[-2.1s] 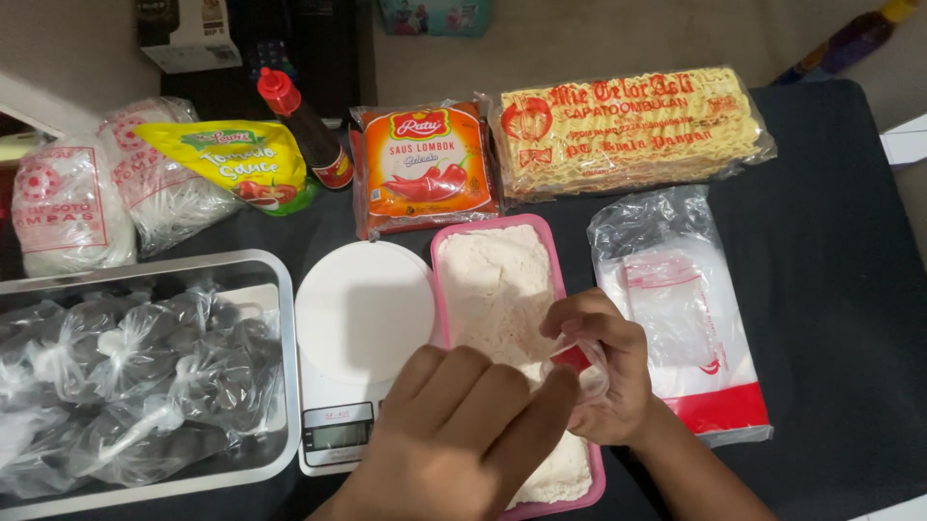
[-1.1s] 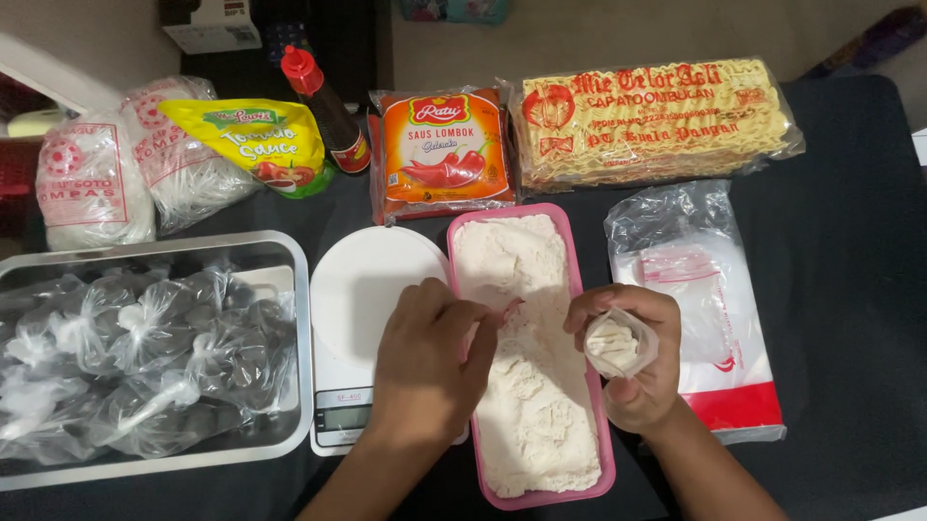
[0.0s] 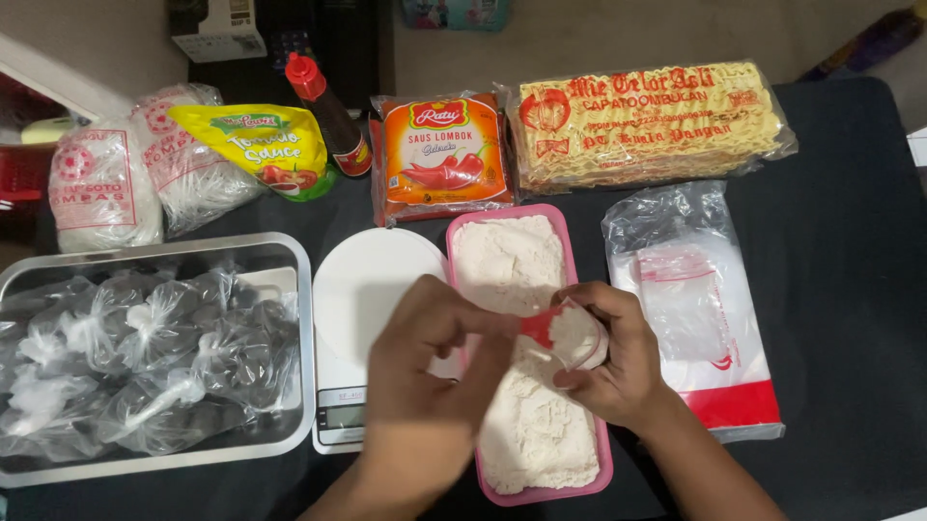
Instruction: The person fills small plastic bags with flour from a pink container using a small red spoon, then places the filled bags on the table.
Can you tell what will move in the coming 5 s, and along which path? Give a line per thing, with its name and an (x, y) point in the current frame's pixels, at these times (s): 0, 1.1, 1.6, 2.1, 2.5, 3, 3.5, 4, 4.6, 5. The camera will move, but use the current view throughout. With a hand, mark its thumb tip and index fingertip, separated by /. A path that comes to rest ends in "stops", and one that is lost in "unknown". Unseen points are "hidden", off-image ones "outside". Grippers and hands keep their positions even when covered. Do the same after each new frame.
small red spoon: (536, 327) (586, 338) (589, 354) (592, 363) (502, 342) (531, 370) (469, 352) (562, 354) (581, 358) (599, 366)
small clear zip bag of flour: (578, 337) (592, 351) (595, 357) (591, 356) (612, 352) (615, 350) (578, 352) (579, 353) (589, 359) (595, 361)
left hand: (503, 329)/(514, 331) (583, 385)/(581, 353) (561, 386)/(580, 361) (556, 390)/(584, 368) (459, 342)/(463, 350) (512, 380)/(519, 377) (425, 340)/(414, 380) (540, 353)/(548, 350) (524, 351)/(553, 355) (555, 369)/(580, 367)
right hand: (562, 385)/(581, 293) (574, 383)/(592, 317) (577, 402)/(586, 323) (578, 399)/(587, 324) (604, 398)/(605, 313) (606, 390)/(603, 311) (563, 398)/(574, 311) (558, 402)/(573, 312) (564, 407)/(586, 320) (570, 410)/(592, 327)

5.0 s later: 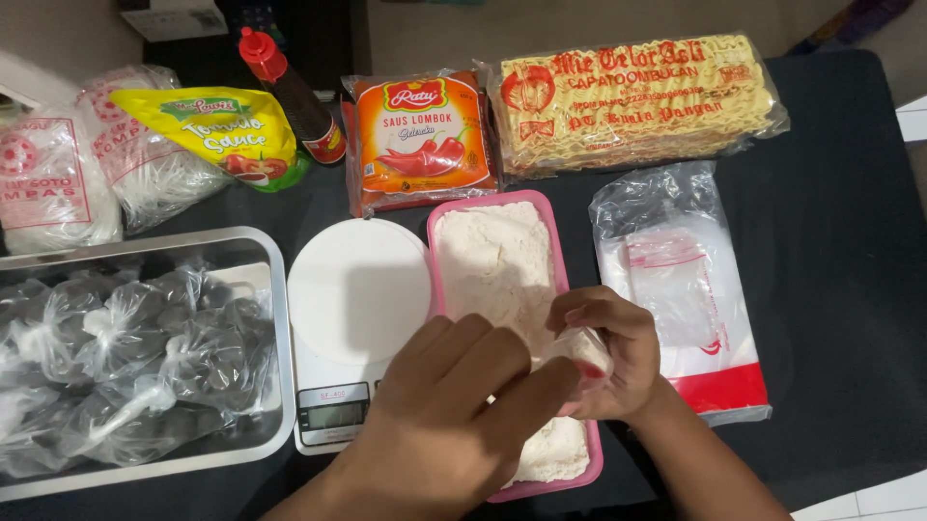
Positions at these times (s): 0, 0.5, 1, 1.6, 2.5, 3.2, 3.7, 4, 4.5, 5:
small red spoon: (587, 370) (581, 368) (579, 357) (496, 318) (461, 321) (567, 330) (582, 351) (579, 354) (575, 364) (570, 372)
small clear zip bag of flour: (582, 357) (584, 358) (588, 356) (597, 331) (575, 339) (581, 349) (588, 348) (586, 351) (581, 357) (581, 357)
left hand: (539, 375)/(566, 371) (556, 392)/(565, 373) (554, 397)/(567, 359) (439, 329)/(448, 341) (425, 313)/(426, 338) (560, 341)/(493, 377) (566, 407)/(580, 373) (563, 400)/(579, 371) (562, 408)/(569, 371) (562, 413)/(571, 385)
right hand: (558, 409)/(579, 321) (564, 412)/(584, 317) (565, 411)/(582, 315) (583, 371)/(602, 293) (555, 386)/(582, 299) (563, 398)/(581, 305) (568, 375)/(582, 313) (571, 393)/(585, 316) (567, 409)/(581, 318) (574, 413)/(579, 317)

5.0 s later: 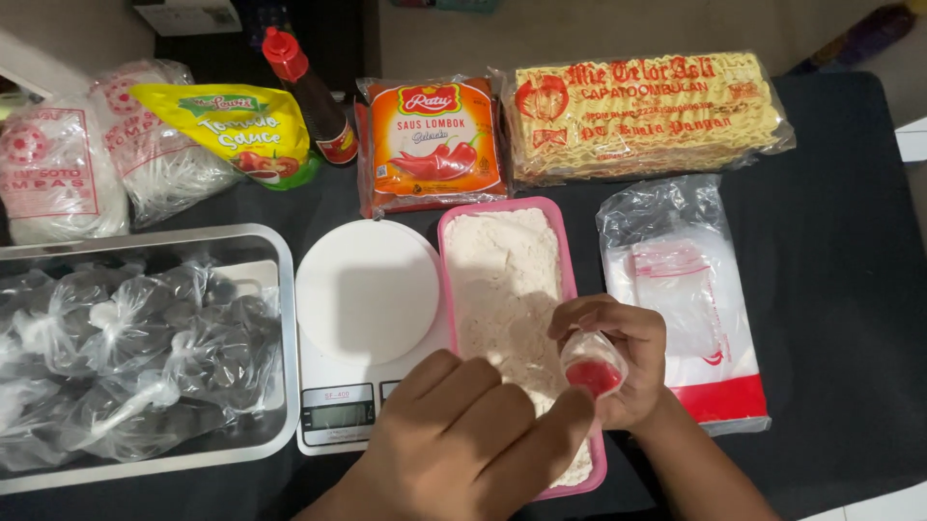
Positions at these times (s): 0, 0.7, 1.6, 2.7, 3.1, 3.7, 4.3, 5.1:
small red spoon: (589, 379) (594, 392) (587, 376) (588, 382) (589, 388) (598, 390) (491, 374) (503, 379)
small clear zip bag of flour: (592, 365) (595, 368) (593, 372) (593, 373) (592, 372) (595, 373) (603, 365) (550, 343)
left hand: (581, 419)/(590, 392) (582, 443)/(590, 428) (580, 418)/(583, 404) (589, 412)/(581, 398) (572, 420)/(585, 388) (567, 419)/(583, 390) (480, 387)/(482, 381) (504, 353)/(534, 354)
right hand: (585, 420)/(590, 325) (567, 406)/(590, 328) (573, 405)/(598, 341) (570, 406)/(601, 338) (569, 398)/(599, 338) (572, 397)/(600, 340) (561, 427)/(612, 333) (578, 362)/(549, 306)

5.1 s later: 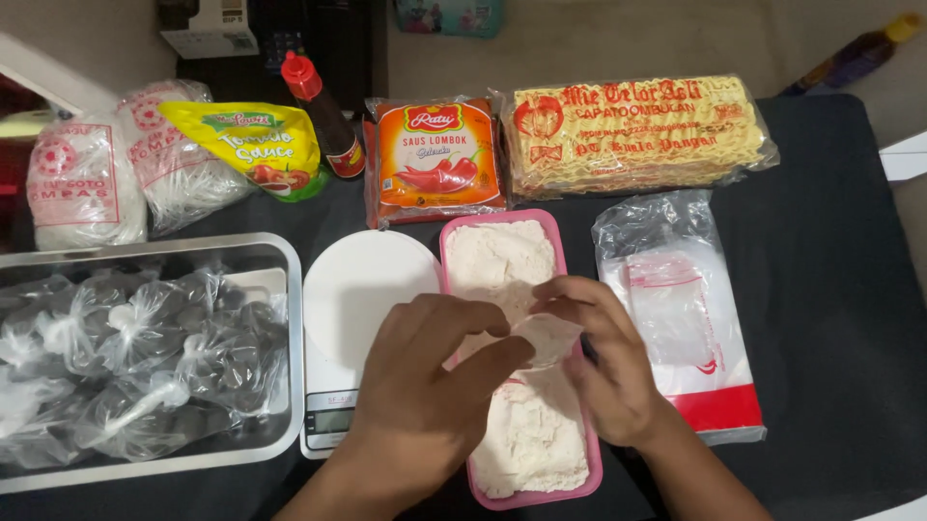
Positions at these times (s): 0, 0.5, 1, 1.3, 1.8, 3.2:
small clear zip bag of flour: (545, 342) (525, 343) (504, 320) (490, 306) (494, 302) (506, 320)
left hand: (500, 350)/(529, 351) (525, 378)/(508, 290) (501, 364)/(505, 299) (490, 334)/(479, 320) (483, 328)/(465, 341) (491, 337)/(497, 311)
right hand: (571, 361)/(544, 309) (576, 329)/(556, 321) (556, 295)/(538, 299) (502, 333)/(498, 271) (516, 331)/(517, 293) (514, 341)/(516, 318)

